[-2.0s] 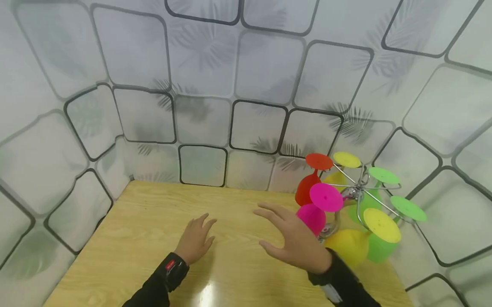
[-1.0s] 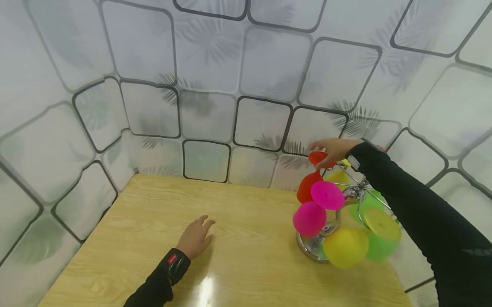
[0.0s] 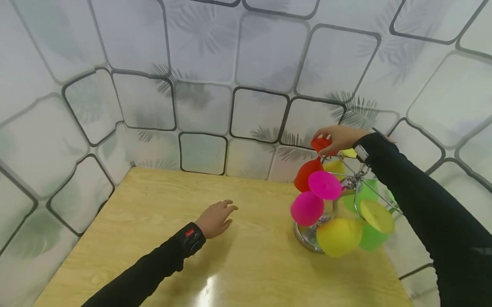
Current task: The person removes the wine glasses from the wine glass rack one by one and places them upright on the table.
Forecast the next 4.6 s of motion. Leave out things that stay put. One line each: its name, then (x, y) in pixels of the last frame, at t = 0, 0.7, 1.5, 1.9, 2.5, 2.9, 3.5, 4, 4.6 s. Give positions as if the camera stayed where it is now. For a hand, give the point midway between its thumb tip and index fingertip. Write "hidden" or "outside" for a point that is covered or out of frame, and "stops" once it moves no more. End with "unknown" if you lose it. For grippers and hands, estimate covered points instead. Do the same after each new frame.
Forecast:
red plastic wine glass: (311, 168) (313, 167) (317, 171) (316, 167) (315, 163) (318, 166) (322, 168) (309, 176) (263, 170)
left hand: (235, 214) (235, 213) (234, 215) (233, 215) (230, 216) (232, 218) (233, 219) (231, 220) (223, 220)
right hand: (316, 149) (318, 146) (322, 152) (319, 148) (322, 143) (326, 146) (327, 154) (314, 156) (262, 149)

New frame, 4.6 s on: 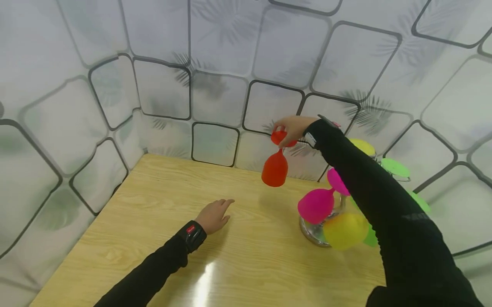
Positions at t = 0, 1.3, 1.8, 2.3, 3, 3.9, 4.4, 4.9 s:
red plastic wine glass: (277, 162) (218, 158) (232, 164) (198, 157) (181, 166) stops
left hand: (233, 208) (215, 179) (233, 152) (199, 150) (179, 159) (253, 196) (269, 209) (268, 211)
right hand: (276, 142) (245, 178) (247, 189) (251, 210) (256, 215) (359, 227) (392, 158) (387, 166)

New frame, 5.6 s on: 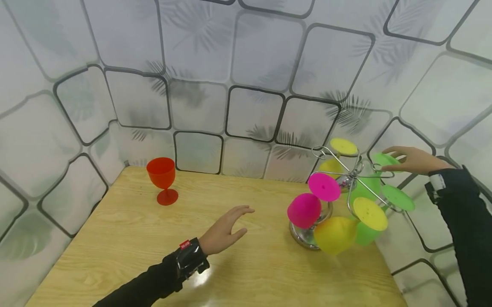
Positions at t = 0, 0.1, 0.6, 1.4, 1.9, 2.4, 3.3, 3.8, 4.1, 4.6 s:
green plastic wine glass: (370, 184) (371, 185) (373, 187) (362, 177) (377, 182) (408, 204) (389, 254) (327, 249) (289, 240) hidden
right hand: (381, 162) (383, 162) (384, 166) (367, 155) (389, 160) (418, 182) (403, 231) (338, 227) (292, 216) unknown

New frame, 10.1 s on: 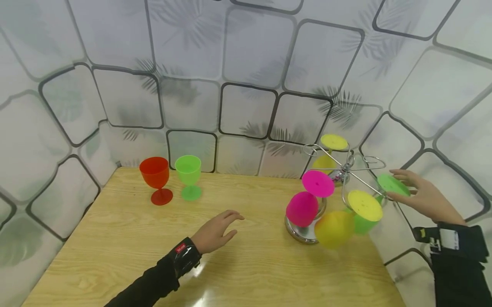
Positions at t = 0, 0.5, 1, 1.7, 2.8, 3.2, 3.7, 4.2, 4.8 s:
green plastic wine glass: (367, 221) (379, 213) (370, 220) (373, 194) (357, 241) (282, 231) (225, 213) (224, 164) (212, 187)
left hand: (241, 225) (241, 225) (240, 225) (238, 224) (240, 224) (237, 221) (228, 221) (216, 193) (209, 179)
right hand: (387, 182) (395, 180) (385, 180) (386, 172) (376, 214) (293, 210) (236, 182) (245, 194) (234, 208)

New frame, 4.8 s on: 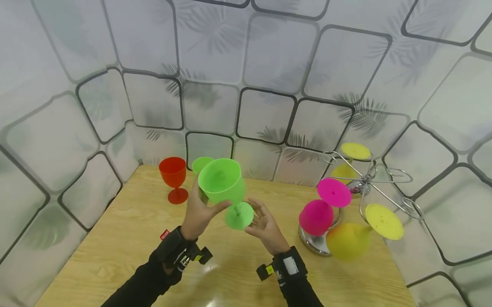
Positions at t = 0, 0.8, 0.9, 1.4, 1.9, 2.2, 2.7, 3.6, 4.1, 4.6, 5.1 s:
green plastic wine glass: (226, 190) (186, 191) stops
yellow plastic wine glass: (357, 237) (357, 237) (357, 237) (357, 237) (357, 237) (357, 237) (357, 237) (363, 236) (359, 229) (359, 218) (374, 217)
left hand: (224, 182) (187, 186) (186, 186) (184, 185) (228, 194) (264, 228) (266, 238) unknown
right hand: (247, 212) (257, 216) (257, 216) (256, 218) (265, 227) (295, 228) (381, 211) (384, 212) (378, 203) (380, 190) (396, 191)

